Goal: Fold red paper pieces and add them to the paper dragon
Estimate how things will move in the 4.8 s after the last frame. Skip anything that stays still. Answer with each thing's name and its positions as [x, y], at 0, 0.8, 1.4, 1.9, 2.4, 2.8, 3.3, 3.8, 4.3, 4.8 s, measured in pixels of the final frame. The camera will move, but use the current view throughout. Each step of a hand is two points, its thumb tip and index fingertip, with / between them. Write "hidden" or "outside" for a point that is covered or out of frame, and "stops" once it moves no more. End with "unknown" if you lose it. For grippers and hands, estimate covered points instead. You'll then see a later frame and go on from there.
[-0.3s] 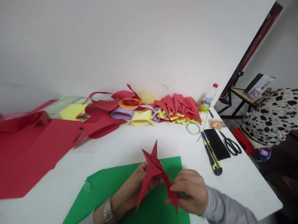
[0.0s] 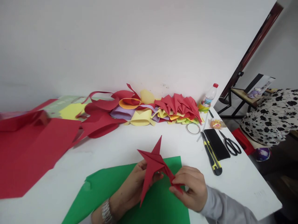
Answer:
folded red paper piece with long pointed tips: [155, 163] [166, 171] [168, 171] [170, 168] [167, 169] [166, 171] [168, 172] [170, 170] [173, 169] [169, 171]
left hand: [163, 169]/[160, 164] [170, 180]/[172, 172] [170, 176]/[168, 182] [164, 170]/[166, 166] [163, 166]/[164, 167] [165, 168]/[164, 170] [170, 177]/[172, 172] [168, 175]/[170, 168] [167, 176]/[168, 171] [167, 176]/[167, 171]
right hand: [172, 196]/[171, 186] [163, 186]/[171, 170] [172, 169]/[175, 170] [173, 166]/[175, 168] [172, 176]/[171, 171] [170, 179]/[169, 169] [166, 180]/[175, 179] [173, 167]/[174, 171] [176, 164]/[180, 166] [171, 173]/[173, 177]

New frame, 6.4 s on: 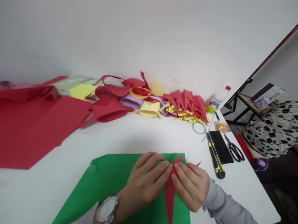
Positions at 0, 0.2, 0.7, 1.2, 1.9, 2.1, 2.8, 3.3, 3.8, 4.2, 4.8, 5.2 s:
left hand: [166, 172]/[173, 170] [162, 180]/[170, 175] [157, 187]/[163, 187] [155, 183]/[162, 183] [157, 177]/[163, 182] [162, 177]/[163, 182] [159, 170]/[157, 181] [160, 175]/[157, 183] [157, 171]/[154, 180] [150, 173]/[145, 182] [147, 180]/[143, 187] [144, 182]/[143, 189]
right hand: [180, 184]/[173, 175] [177, 186]/[172, 181] [169, 182]/[167, 179] [165, 182]/[166, 180] [169, 178]/[165, 179] [167, 177]/[167, 177] [171, 169]/[172, 176] [175, 173]/[177, 181] [175, 171]/[177, 177] stops

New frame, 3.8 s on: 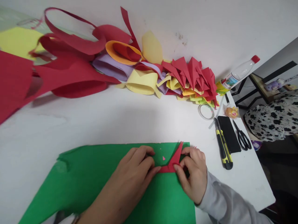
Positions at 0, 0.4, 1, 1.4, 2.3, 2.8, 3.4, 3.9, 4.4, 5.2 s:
left hand: [158, 165]/[154, 173] [149, 168]/[143, 174] [146, 174]/[141, 180] [142, 177]/[140, 182] [136, 178]/[135, 185] [126, 186]/[124, 190] [129, 194]/[137, 186] [138, 176]/[139, 180] [131, 179]/[133, 187] [143, 181]/[139, 185]

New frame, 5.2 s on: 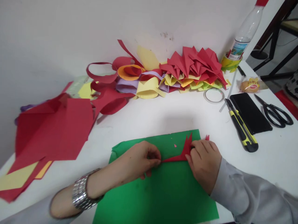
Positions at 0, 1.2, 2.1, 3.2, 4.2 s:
folded red paper piece with long pointed tips: [184, 156] [181, 162] stops
left hand: [160, 163]/[159, 167] [154, 166]/[159, 168] [152, 160]/[155, 167] [156, 164]/[154, 173] [150, 162]/[150, 168]
right hand: [188, 151]/[191, 156] [188, 168]/[185, 176] [187, 165]/[188, 178] [185, 160]/[188, 170] [185, 161]/[191, 165]

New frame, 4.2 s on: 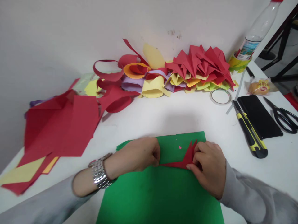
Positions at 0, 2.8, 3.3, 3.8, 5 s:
right hand: [190, 163]/[196, 168] [190, 160]/[198, 168] [191, 160]/[203, 162] [193, 161]/[201, 155] [193, 168]/[188, 164]

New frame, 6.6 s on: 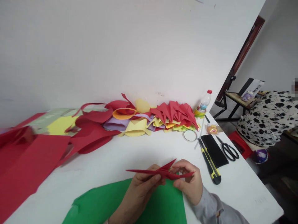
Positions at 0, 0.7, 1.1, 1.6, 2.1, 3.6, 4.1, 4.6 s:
folded red paper piece with long pointed tips: [162, 172] [155, 169] [156, 174] [154, 163] [166, 171] [169, 172] [172, 168] [170, 168]
left hand: [162, 174]/[162, 179] [155, 170]/[156, 170] [157, 174]/[158, 176] [155, 167]/[153, 168] [166, 174]/[167, 175] [140, 158]/[146, 181] [156, 166]/[155, 174] [146, 162]/[151, 169]
right hand: [173, 185]/[172, 169] [188, 168]/[180, 167] [185, 165]/[181, 172] [186, 164]/[178, 166] [165, 180]/[170, 175] [170, 173]/[174, 177] [174, 168]/[177, 173] [171, 170]/[175, 174]

